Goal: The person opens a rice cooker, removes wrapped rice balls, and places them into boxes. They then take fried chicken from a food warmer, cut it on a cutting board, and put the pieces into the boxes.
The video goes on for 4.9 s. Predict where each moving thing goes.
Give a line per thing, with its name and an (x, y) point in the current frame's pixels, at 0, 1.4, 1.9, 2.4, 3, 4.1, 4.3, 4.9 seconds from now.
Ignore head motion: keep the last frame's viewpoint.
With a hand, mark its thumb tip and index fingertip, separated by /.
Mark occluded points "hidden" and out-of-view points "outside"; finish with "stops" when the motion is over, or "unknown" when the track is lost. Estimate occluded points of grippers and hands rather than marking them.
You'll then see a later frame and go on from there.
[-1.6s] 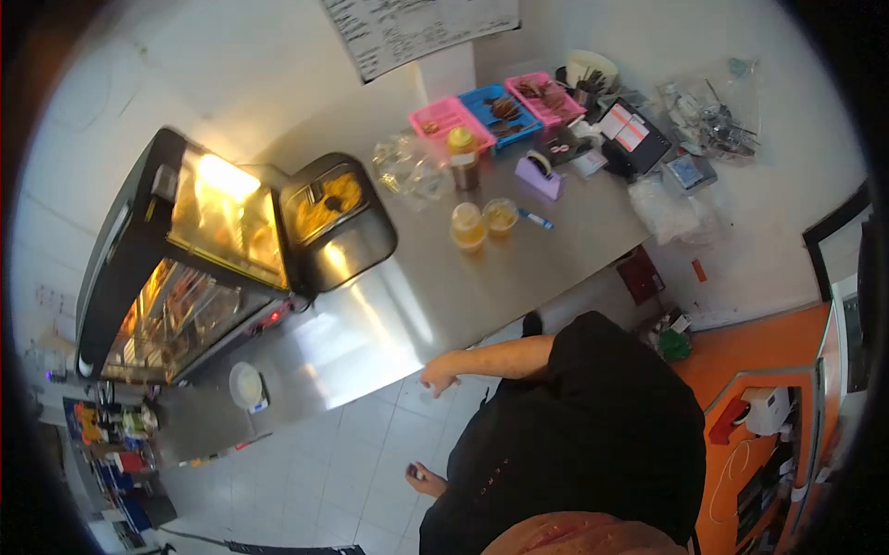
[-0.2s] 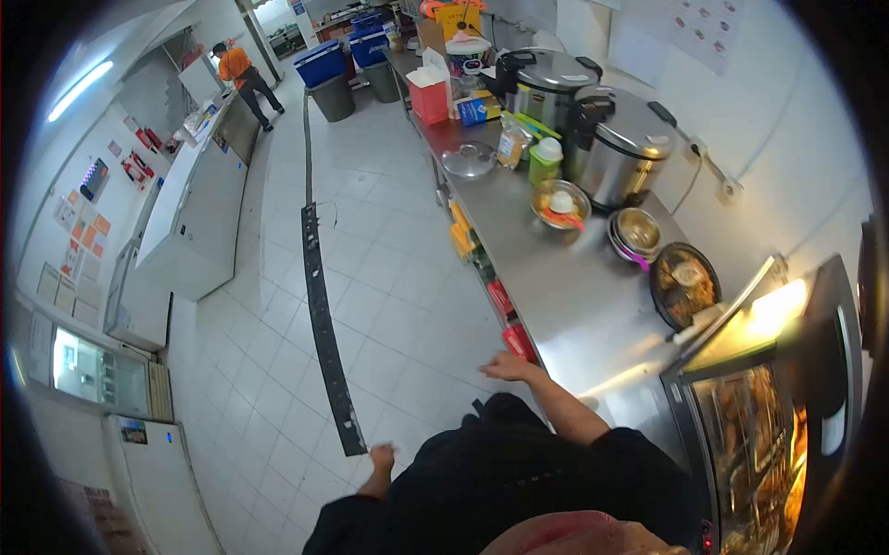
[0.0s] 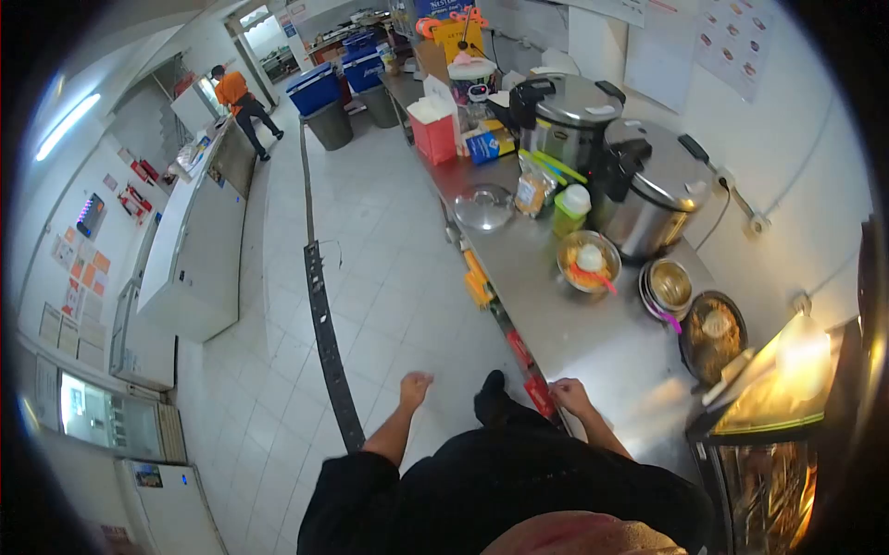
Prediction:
blue takeout box with white interior: hidden (514, 94) (518, 88) (512, 73) (508, 44) (581, 321) (589, 379) (683, 452)
stack of blue takeout boxes: hidden (493, 63) (493, 63) (500, 81) (506, 85) hidden hidden hidden
left hand: (429, 377)/(427, 379) (516, 112)/(516, 113) (524, 106)/(527, 105) (518, 86)/(521, 87) (516, 56)/(516, 54) (542, 313)/(606, 314) (556, 358)/(618, 369) (630, 452)/(670, 434)
right hand: (548, 385)/(549, 390) (496, 191)/(499, 193) (487, 208)/(489, 211) (478, 218)/(477, 222) (481, 125)/(487, 125) (564, 311)/(563, 317) (579, 383)/(572, 380) (644, 494)/(629, 504)

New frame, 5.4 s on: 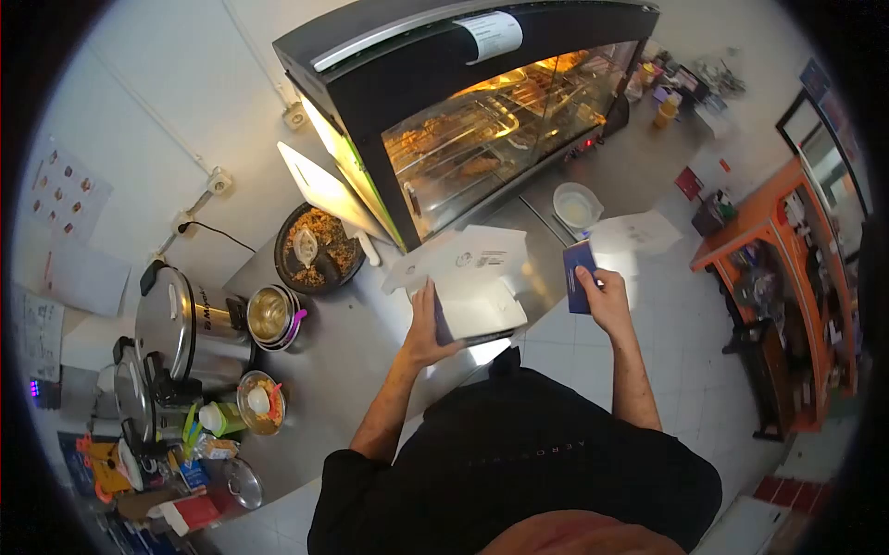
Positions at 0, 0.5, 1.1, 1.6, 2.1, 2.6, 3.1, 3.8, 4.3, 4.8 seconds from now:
blue takeout box with white interior: (469, 298) (438, 285) (431, 283) (423, 286) stops
blue takeout box with white interior: (590, 271) (555, 234) (528, 213) (522, 208) stops
left hand: (467, 346)/(434, 279) (421, 310)/(400, 300) (422, 304)/(402, 300) (302, 261)/(300, 261) (295, 297)/(288, 290) (331, 389)/(310, 374) (318, 491)/(301, 488) outside (208, 540)/(205, 538) (195, 522)/(192, 517)
right hand: (572, 271)/(571, 283) (526, 251)/(529, 249) (504, 236)/(505, 226) (487, 253)/(486, 245) (315, 292)/(310, 292) (321, 344)/(306, 346) (292, 467)/(295, 467) (235, 535)/(241, 537) (173, 511)/(180, 514) (153, 488)/(150, 494)

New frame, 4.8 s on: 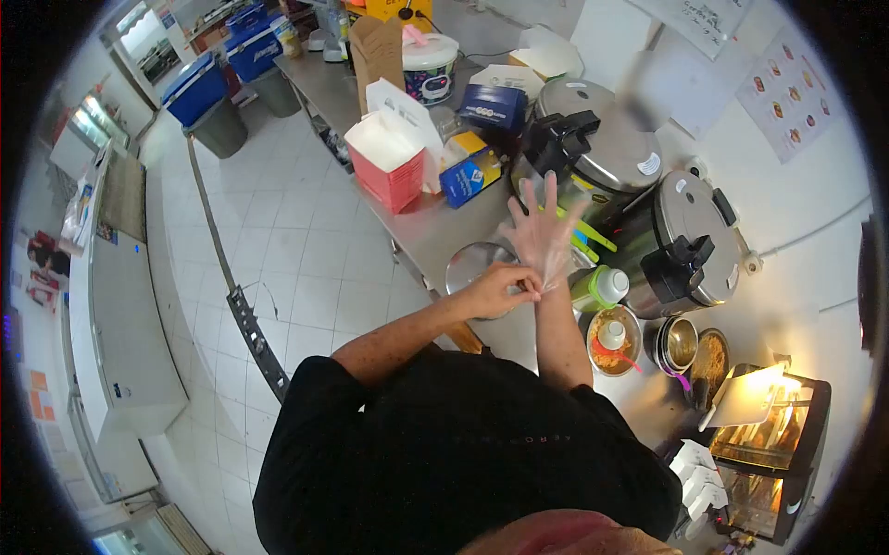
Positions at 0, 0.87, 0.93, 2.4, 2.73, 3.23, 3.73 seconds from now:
green and orange takeout box: (546, 54) (546, 60) (545, 59) (590, 364) (555, 372) (538, 360) (538, 360)
large silver rice cooker lid: (600, 132) (600, 132) (600, 132) (600, 132) (601, 136) (661, 96) hidden
left hand: (538, 301)/(541, 292) (554, 82)/(551, 78) (552, 82)/(550, 81) (615, 270)/(637, 245) (579, 127)/(588, 110) (682, 38)/(680, 36) unknown
right hand: (580, 205)/(544, 173) (495, 408)/(497, 417) (473, 428)/(477, 434) (572, 380)/(572, 380) (582, 391)/(583, 397) (627, 170)/(635, 164) unknown

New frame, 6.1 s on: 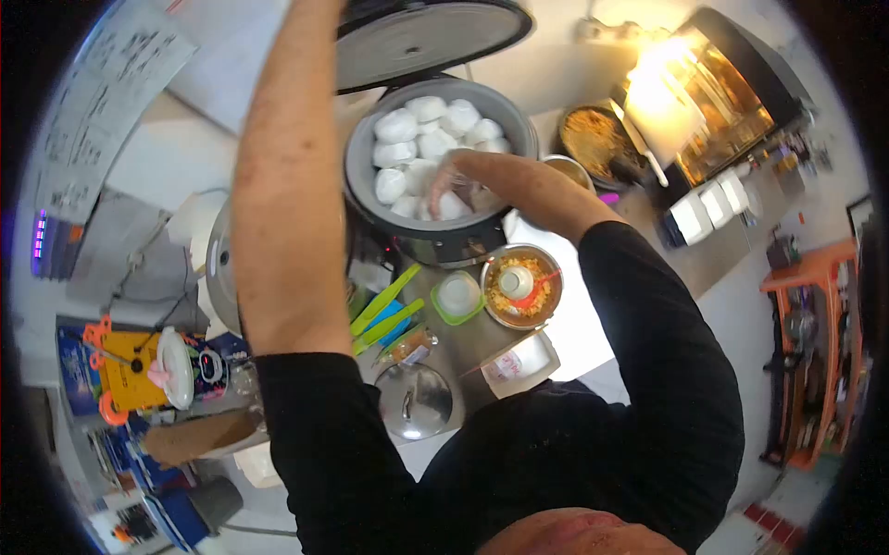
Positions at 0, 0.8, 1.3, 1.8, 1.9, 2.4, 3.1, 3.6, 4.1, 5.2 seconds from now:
green and orange takeout box: (520, 365) (520, 365) (520, 365) (520, 365) (520, 365) (520, 365) (520, 365) (526, 368) (497, 372) (563, 322)
silver rice cooker lid: hidden (406, 37) (405, 39) (402, 40) (424, 39) (414, 44) (488, 140) (537, 128) stops
white wrapped rice ball: hidden hidden (697, 220) hidden hidden hidden (710, 199) stops
white wrapped rice ball: hidden hidden hidden hidden hidden hidden (635, 303) (726, 192) hidden (731, 187)

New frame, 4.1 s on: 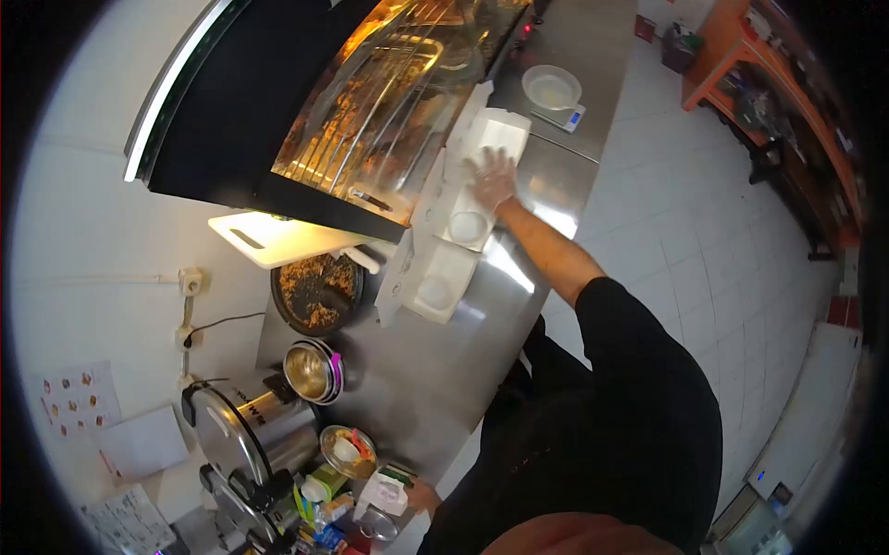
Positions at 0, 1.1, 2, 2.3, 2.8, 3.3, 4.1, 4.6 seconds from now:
blue takeout box with white interior: (467, 216) (494, 158) (499, 128) stops
green and orange takeout box: (388, 491) (402, 443) (476, 335) (473, 332) (507, 305) (535, 204) stops
rice ball in pink-printed wrapper: (390, 491) hidden (468, 341) (467, 339) (501, 307) (525, 218) (527, 211) (527, 211)
digital scale with plastic bowl: (553, 94) (553, 94) (589, 86) (573, 101) (579, 56) (582, 44) stops
sliding glass warmer door: (361, 139) (361, 139) (361, 139) (361, 139) (361, 139) (361, 139) (429, 61) (480, 4)
left hand: (407, 479)/(391, 491) (422, 423)/(415, 421) (509, 296)/(497, 299) (507, 292)/(494, 292) (536, 260)/(523, 266) (560, 174)/(545, 183) (456, 161)/(388, 157) (485, 342)/(463, 347)
right hand: (471, 182)/(468, 160) (483, 184)/(483, 182) (599, 101)/(598, 103) (568, 112)/(560, 110) (590, 66)/(588, 71) (597, 46)/(599, 52) (456, 164)/(451, 155) (456, 35)/(455, 38)

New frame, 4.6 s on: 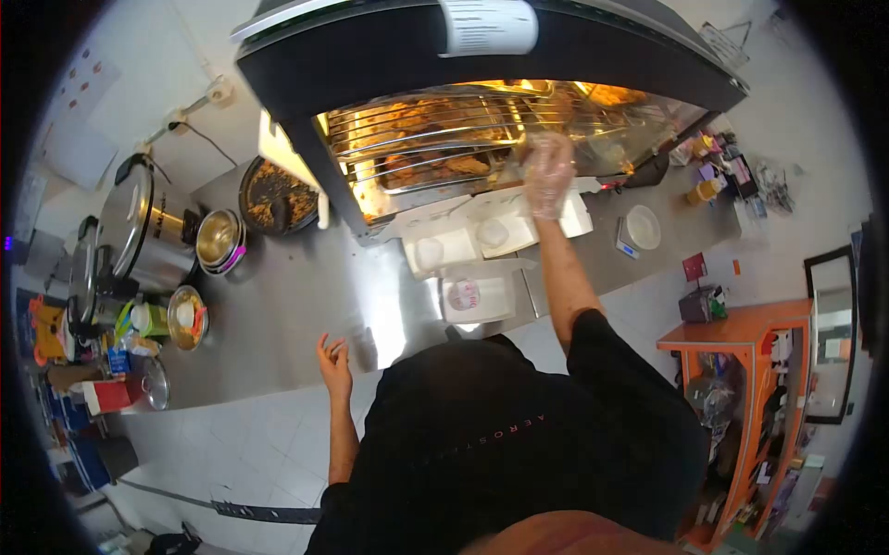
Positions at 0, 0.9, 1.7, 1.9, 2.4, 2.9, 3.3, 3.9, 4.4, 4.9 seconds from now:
green and orange takeout box: (478, 294) (494, 291) (473, 291) (485, 287) (492, 290) (497, 289) (496, 285) (501, 281) (538, 269) (601, 259)
rice ball in pink-printed wrapper: (464, 294) (479, 290) (460, 294) (475, 295) (480, 296) (486, 291) (480, 292) (487, 294) (524, 278) (592, 265)
sliding glass warmer door: (590, 136) (450, 142) stops
sliding glass warmer door: (646, 132) (639, 138) (501, 136) stops
fried chicken piece: hidden hidden hidden hidden (589, 185) (517, 274) (502, 280) (510, 279) (548, 266) (611, 256)
fried chicken piece: hidden hidden hidden hidden hidden hidden hidden hidden (591, 236) (620, 248)
left hand: (344, 347)/(327, 334) (486, 302)/(468, 291) (453, 300)/(436, 296) (471, 309)/(453, 306) (476, 311)/(465, 308) (482, 298)/(470, 298) (472, 294)/(466, 299) (480, 292)/(477, 298) (507, 278)/(510, 282) (575, 265)/(570, 259)
right hand: (544, 139)/(542, 140) (650, 146)/(643, 143) (558, 115)/(565, 116) (558, 111)/(565, 108) (611, 201)/(607, 193) (520, 283)/(523, 264) (568, 202)/(566, 203) (615, 132)/(610, 120) (610, 236)/(603, 236) (625, 263)/(633, 255)

